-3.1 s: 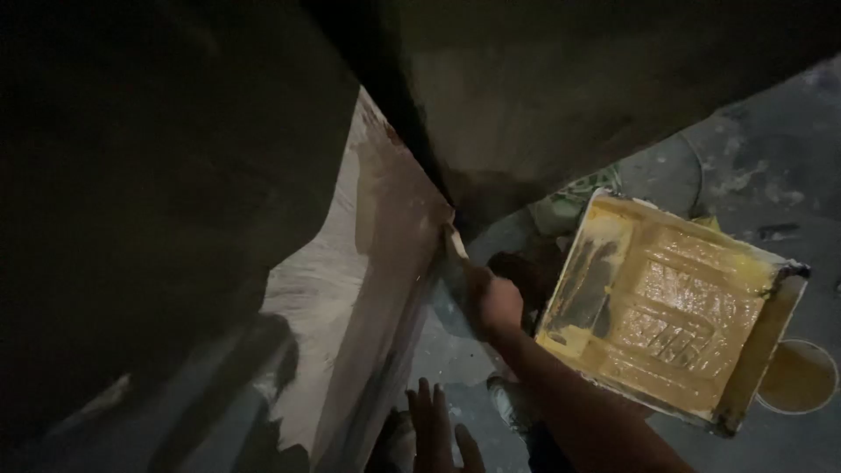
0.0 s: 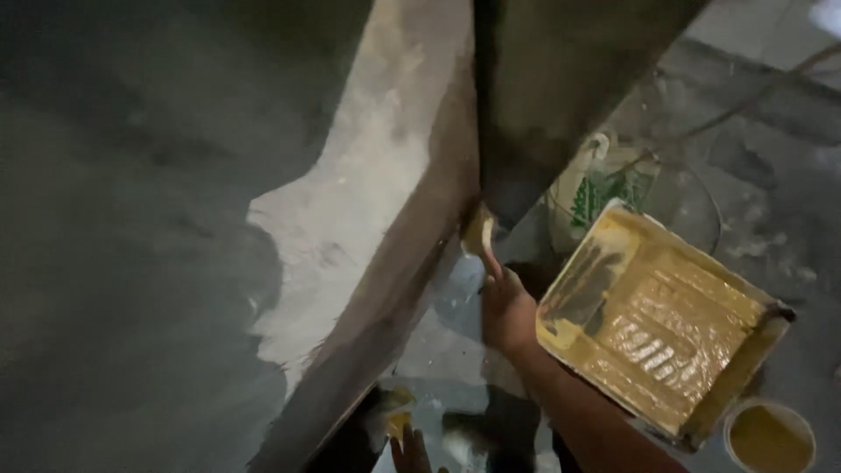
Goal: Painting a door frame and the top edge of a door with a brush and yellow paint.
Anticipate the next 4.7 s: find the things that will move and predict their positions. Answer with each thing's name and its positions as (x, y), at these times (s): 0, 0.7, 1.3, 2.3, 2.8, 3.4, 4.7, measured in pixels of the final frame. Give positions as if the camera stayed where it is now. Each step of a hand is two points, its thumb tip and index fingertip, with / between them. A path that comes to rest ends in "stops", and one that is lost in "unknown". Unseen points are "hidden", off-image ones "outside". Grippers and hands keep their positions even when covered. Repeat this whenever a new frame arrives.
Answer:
paintbrush with orange handle: (488, 250) (491, 254) (467, 284) (471, 265) (490, 279) (414, 370) (425, 369)
left hand: (439, 452)/(418, 427) (473, 374)/(454, 336) (479, 356)/(460, 318) (454, 377)/(437, 342) (451, 405)/(428, 365) (436, 433)/(414, 395) (434, 465)/(418, 425)
right hand: (489, 280)/(487, 273) (489, 287)/(493, 280) (488, 323)/(487, 298) (486, 303)/(476, 291) (497, 315)/(492, 299) (449, 403)/(444, 392) (480, 377)/(476, 366)

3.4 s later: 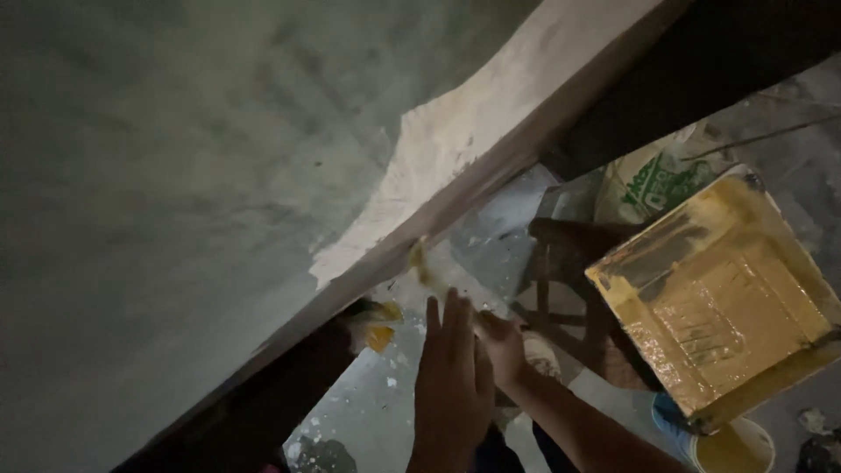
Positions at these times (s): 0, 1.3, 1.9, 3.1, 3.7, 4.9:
paintbrush with orange handle: (436, 286) (432, 294) (430, 281) (380, 335) (364, 352) (417, 294)
left hand: (478, 345)/(463, 301) (463, 376)/(454, 334) (456, 367)/(433, 319) (431, 397)/(412, 356) (407, 421)/(388, 376) (388, 443)/(363, 403)
right hand: (464, 329)/(462, 317) (487, 319)/(486, 307) (454, 331)/(453, 312) (481, 312)/(466, 297) (402, 407)/(391, 385) (422, 342)/(436, 321)

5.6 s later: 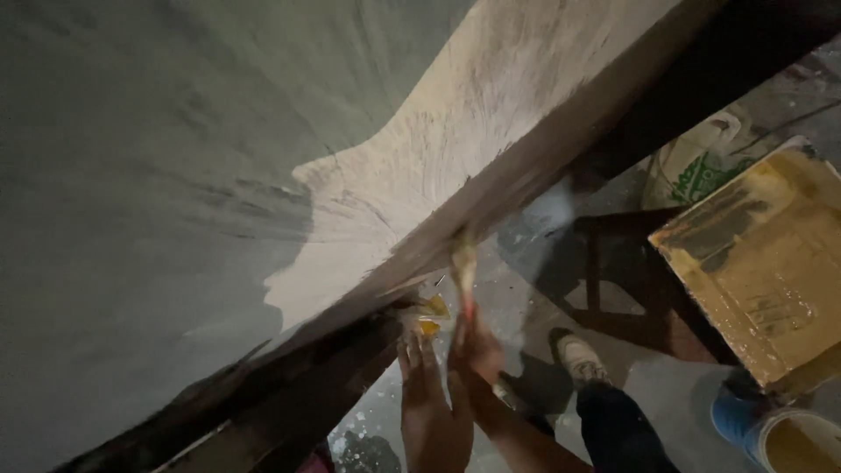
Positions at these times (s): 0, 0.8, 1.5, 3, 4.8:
paintbrush with orange handle: (465, 282) (521, 257) (409, 323) (431, 322) (383, 339)
left hand: (452, 374)/(421, 341) (457, 419)/(417, 388) (443, 426)/(404, 388) (406, 444)/(370, 414) (417, 454)/(380, 427)
right hand: (470, 342)/(471, 317) (515, 298)/(525, 280) (481, 332)/(483, 315) (422, 381)/(425, 356) (403, 351)/(412, 343)

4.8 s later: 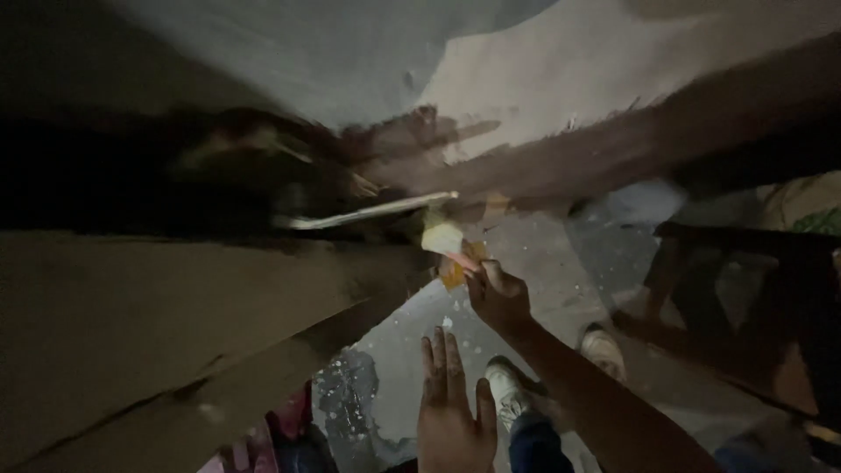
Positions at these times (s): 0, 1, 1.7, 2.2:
paintbrush with orange handle: (453, 252) (462, 265) (458, 257) (480, 269)
left hand: (480, 379)/(446, 337) (488, 351)/(454, 310) (483, 349)/(450, 313) (487, 359)/(456, 320)
right hand: (472, 273)/(483, 268) (482, 283)/(476, 268) (469, 280)/(468, 268) (494, 305)/(491, 271)

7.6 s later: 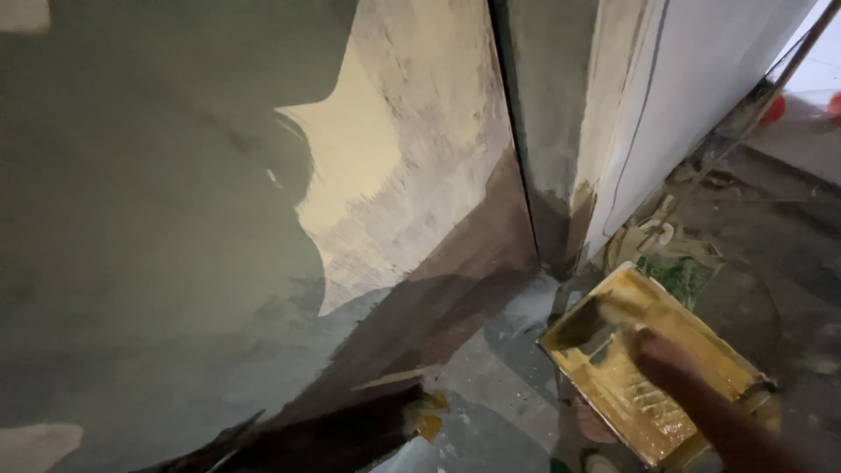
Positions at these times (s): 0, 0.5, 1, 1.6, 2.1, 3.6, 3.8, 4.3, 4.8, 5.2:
paintbrush with orange handle: (620, 323) (627, 325) (603, 337) (620, 339) (600, 368) (449, 317) (411, 315) outside hidden hidden
right hand: (623, 341)/(615, 341) (638, 354)/(638, 356) (609, 356)/(605, 359) (628, 361)/(628, 363) (609, 393)/(607, 392) (529, 334)/(530, 304) (498, 371)/(513, 330) outside unknown

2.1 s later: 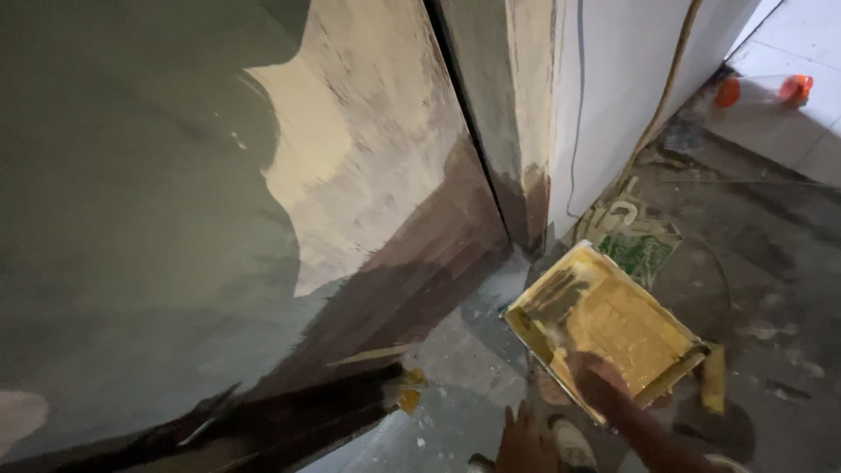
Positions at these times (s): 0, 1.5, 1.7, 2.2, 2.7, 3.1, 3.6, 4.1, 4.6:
paintbrush with orange handle: (565, 344) (418, 298) (376, 295) (262, 422) hidden hidden hidden hidden hidden
left hand: (553, 438)/(536, 410) (375, 372)/(358, 367) (348, 329)/(331, 320) (276, 366)/(229, 334) outside outside unknown
right hand: (572, 367)/(571, 366) (490, 311)/(492, 284) (452, 342)/(468, 306) outside unknown

